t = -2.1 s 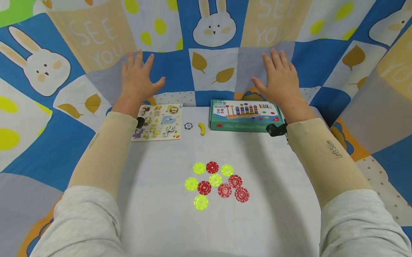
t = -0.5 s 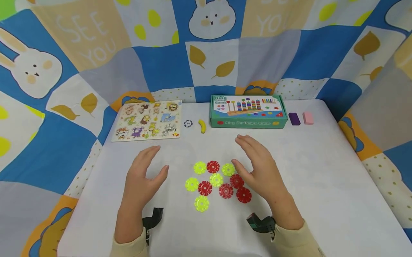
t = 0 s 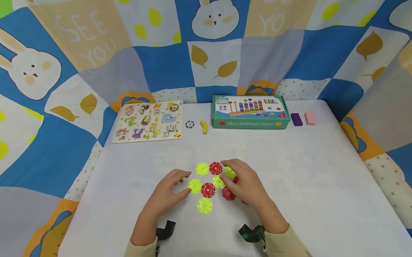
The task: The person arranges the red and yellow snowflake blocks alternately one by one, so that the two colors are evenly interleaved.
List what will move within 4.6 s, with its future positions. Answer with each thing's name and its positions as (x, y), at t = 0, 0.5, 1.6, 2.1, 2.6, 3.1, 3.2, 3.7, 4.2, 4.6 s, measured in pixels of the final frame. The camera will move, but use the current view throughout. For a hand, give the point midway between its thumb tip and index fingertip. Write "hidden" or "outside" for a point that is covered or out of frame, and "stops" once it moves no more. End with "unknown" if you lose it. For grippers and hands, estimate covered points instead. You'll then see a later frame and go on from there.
yellow snowflake block: (195, 186) (194, 187) (190, 192) (186, 190) (176, 165) (157, 143) (154, 141) (155, 148) stops
left hand: (191, 184) (197, 189) (195, 194) (194, 187) (182, 167) (162, 143) (160, 141) (158, 147) stops
right hand: (222, 171) (215, 170) (212, 170) (211, 167) (211, 169) stops

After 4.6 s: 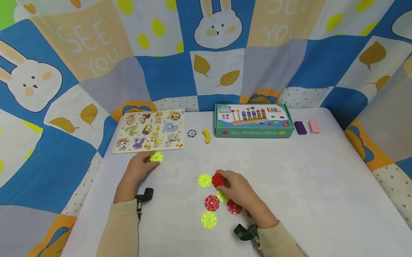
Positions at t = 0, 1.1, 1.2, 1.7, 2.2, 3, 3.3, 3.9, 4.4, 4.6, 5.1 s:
red snowflake block: (218, 180) (188, 151) (183, 148) (168, 148) (170, 156) stops
left hand: (157, 158) (156, 158) (155, 158) (156, 158) (156, 157) (157, 157) (162, 156) (169, 156) stops
right hand: (217, 181) (189, 150) (183, 148) (168, 148) (171, 155) (173, 157) (173, 157) (177, 163) (194, 176) (201, 181) (204, 182)

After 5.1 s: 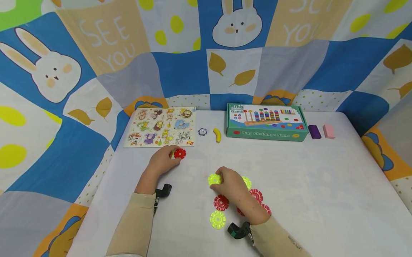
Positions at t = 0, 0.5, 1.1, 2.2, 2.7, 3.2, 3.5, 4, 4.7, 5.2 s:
yellow snowflake block: (214, 180) (216, 178) (209, 168) (194, 152) stops
left hand: (180, 154) (180, 155) (180, 155) (180, 154) (180, 154) (189, 154) (191, 155) stops
right hand: (214, 182) (215, 180) (209, 167) (198, 152) (198, 154) (198, 155) (199, 155) (207, 159) (232, 182) (250, 187)

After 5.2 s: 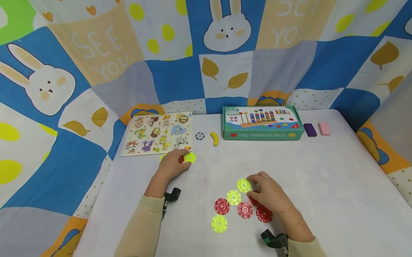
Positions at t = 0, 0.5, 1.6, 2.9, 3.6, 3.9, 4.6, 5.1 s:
red snowflake block: (254, 200) (254, 200) (227, 160) (202, 157) stops
left hand: (191, 159) (190, 158) (190, 158) (190, 158) (200, 156) (203, 158) stops
right hand: (248, 188) (257, 203) (227, 161) (207, 159) (207, 159) (207, 159) (222, 178) (242, 188)

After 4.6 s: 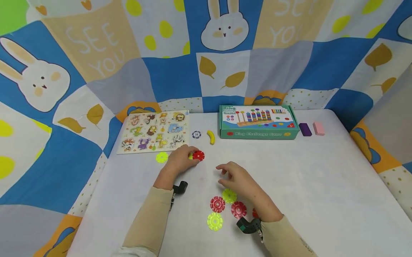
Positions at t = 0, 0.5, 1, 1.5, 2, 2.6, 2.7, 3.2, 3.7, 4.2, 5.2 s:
yellow snowflake block: hidden (239, 183) (240, 184) (234, 168) (223, 157) (213, 155) stops
left hand: (199, 156) (200, 156) (199, 156) (200, 156) (200, 156) (199, 156) (200, 156) (200, 157) (208, 156) stops
right hand: (218, 176) (238, 186) (240, 184) (234, 169) (223, 157) (214, 155) (215, 155) (215, 156) (216, 157) (216, 158) (215, 203)

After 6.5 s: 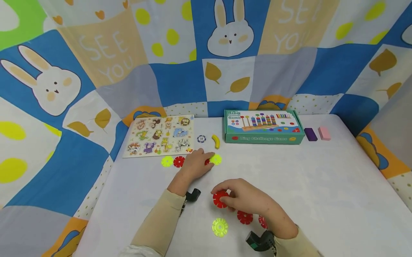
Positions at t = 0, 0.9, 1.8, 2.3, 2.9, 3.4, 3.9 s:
red snowflake block: (221, 199) (227, 154) (227, 159) stops
left hand: (215, 160) (215, 161) (215, 160) (226, 158) (210, 151) (215, 153) (228, 159)
right hand: (216, 199) (227, 154) (233, 160) stops

